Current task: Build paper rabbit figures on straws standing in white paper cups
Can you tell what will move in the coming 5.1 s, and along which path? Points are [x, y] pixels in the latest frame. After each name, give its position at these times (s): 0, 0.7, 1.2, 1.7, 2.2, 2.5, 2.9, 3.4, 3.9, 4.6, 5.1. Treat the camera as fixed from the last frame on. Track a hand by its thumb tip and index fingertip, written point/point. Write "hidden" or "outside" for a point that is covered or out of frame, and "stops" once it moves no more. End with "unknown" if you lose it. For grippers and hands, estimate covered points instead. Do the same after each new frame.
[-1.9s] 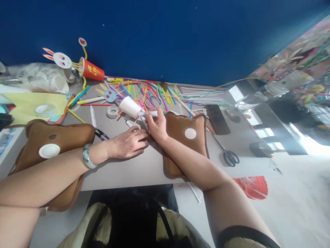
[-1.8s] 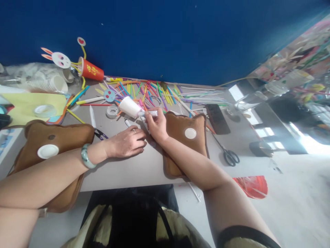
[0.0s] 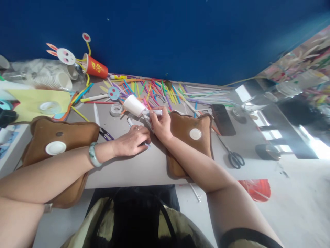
white marker with pink-purple tip: [156, 112] [158, 111] [157, 115] [150, 124] [149, 126] [149, 126] [149, 125] [150, 125] [153, 118] [152, 112] [154, 113]
small light-blue paper cutout: [147, 145] hidden hidden [143, 130] stops
left hand: [147, 145]/[148, 145] [143, 125]/[141, 130] [144, 134]/[140, 136] [140, 146]/[142, 134] [141, 146]/[137, 135] [141, 148]/[139, 136] [140, 148]/[139, 136] [139, 148]/[140, 136] [138, 148]/[138, 136] [138, 146]/[140, 137] [138, 146]/[141, 136]
right hand: [150, 108]/[154, 112] [154, 108]/[157, 110] [152, 115]/[155, 115] [147, 127]/[147, 125] [146, 129]/[145, 127] [145, 130]/[145, 127] [146, 129]/[145, 127] [146, 128]/[146, 126] [149, 119]/[152, 118] [160, 105]/[148, 109] [156, 109]/[152, 110]

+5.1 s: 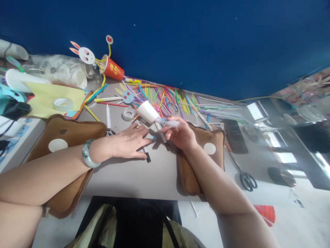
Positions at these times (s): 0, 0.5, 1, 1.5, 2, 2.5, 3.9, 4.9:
white marker with pink-purple tip: [170, 123] [167, 126] [173, 120] [178, 123] [167, 124] [170, 123] [170, 126] [163, 129]
right hand: [174, 120]/[167, 120] [170, 124]/[165, 122] [180, 119]/[172, 115] [184, 118]/[176, 118] [172, 123]/[165, 121] [176, 118]/[172, 120] [171, 123]/[174, 121] [157, 131]/[157, 129]

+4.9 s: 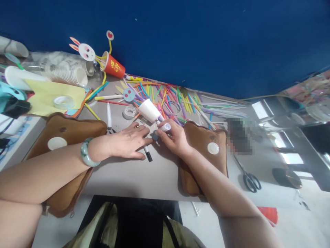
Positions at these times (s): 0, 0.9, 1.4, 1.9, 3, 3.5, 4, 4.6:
white marker with pink-purple tip: [164, 128] [164, 130] [164, 132] [164, 133] [160, 136] [161, 133] [168, 126] [159, 131]
right hand: [158, 130]/[158, 128] [159, 133]/[158, 132] [159, 136]/[158, 133] [158, 137]/[157, 134] [157, 141]/[159, 141] [157, 135]/[160, 136] [159, 127]/[162, 128] [154, 133]/[155, 134]

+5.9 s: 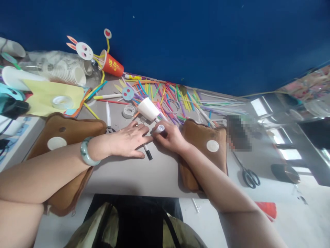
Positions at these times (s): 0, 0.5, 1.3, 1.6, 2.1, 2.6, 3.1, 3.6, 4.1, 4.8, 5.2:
white marker with pink-purple tip: [160, 129] [164, 127] [162, 129] [164, 127] [160, 130] [184, 112] [180, 114] [174, 119] hidden hidden hidden
left hand: [144, 153]/[151, 141] [145, 153]/[151, 141] [145, 153]/[151, 141] [144, 153]/[150, 141] [143, 154]/[151, 140] [145, 151]/[150, 140] [146, 151]/[149, 141] [149, 150]/[149, 142] [138, 109]/[138, 103] [141, 109]/[140, 109] [140, 111]/[140, 111]
right hand: [155, 132]/[156, 133] [157, 131]/[158, 130] [155, 133]/[156, 132] [156, 131]/[157, 130] [155, 134]/[155, 134] [175, 113]/[183, 106] [178, 110]/[186, 106] [170, 115]/[182, 107] [158, 130]/[157, 130] [156, 134]/[155, 134] [156, 133]/[155, 134]

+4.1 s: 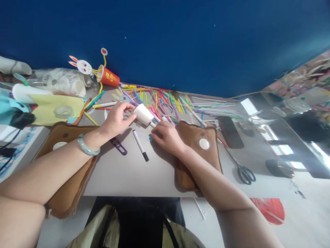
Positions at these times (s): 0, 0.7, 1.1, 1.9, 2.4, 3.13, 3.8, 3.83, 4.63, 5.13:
small light-blue paper cutout: [151, 139] [150, 139] [149, 139] [149, 138] [149, 138] [154, 125] stops
left hand: [133, 115]/[133, 109] [136, 114]/[135, 115] [135, 116]/[135, 117] [133, 119]/[137, 120] [134, 120]/[138, 121] [141, 120]/[138, 124] [147, 123]/[146, 125] [147, 123]/[146, 125] [146, 121]/[133, 96] [146, 121]/[138, 106]
right hand: [153, 132]/[152, 133] [152, 136]/[151, 137] [152, 136]/[151, 137] [153, 135]/[151, 137] [152, 135]/[151, 137] [157, 123]/[158, 126] [154, 124]/[154, 127] [154, 123]/[154, 127] [156, 122]/[157, 125] [156, 122]/[157, 126]

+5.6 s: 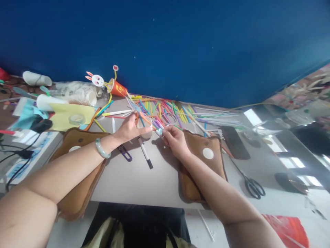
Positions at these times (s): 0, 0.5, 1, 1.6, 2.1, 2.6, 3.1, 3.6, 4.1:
white paper cup with blue paper rabbit on straws: [145, 129] [146, 130] [146, 130] [146, 131] [147, 132] [146, 132] [146, 132] [148, 132] [151, 134]
left hand: [150, 128]/[143, 120] [152, 128]/[144, 120] [151, 127]/[144, 120] [152, 127]/[144, 120] [153, 128]/[145, 122] [152, 128]/[145, 122] [152, 127]/[146, 122] [152, 124]/[145, 120] [156, 125]/[151, 125]
right hand: [161, 129]/[164, 133] [162, 132]/[164, 132] [161, 132]/[165, 131] [162, 133]/[168, 131] [163, 136]/[167, 137] [163, 129]/[165, 133] [161, 132]/[165, 134] [163, 129]/[167, 133] [161, 131]/[166, 133]

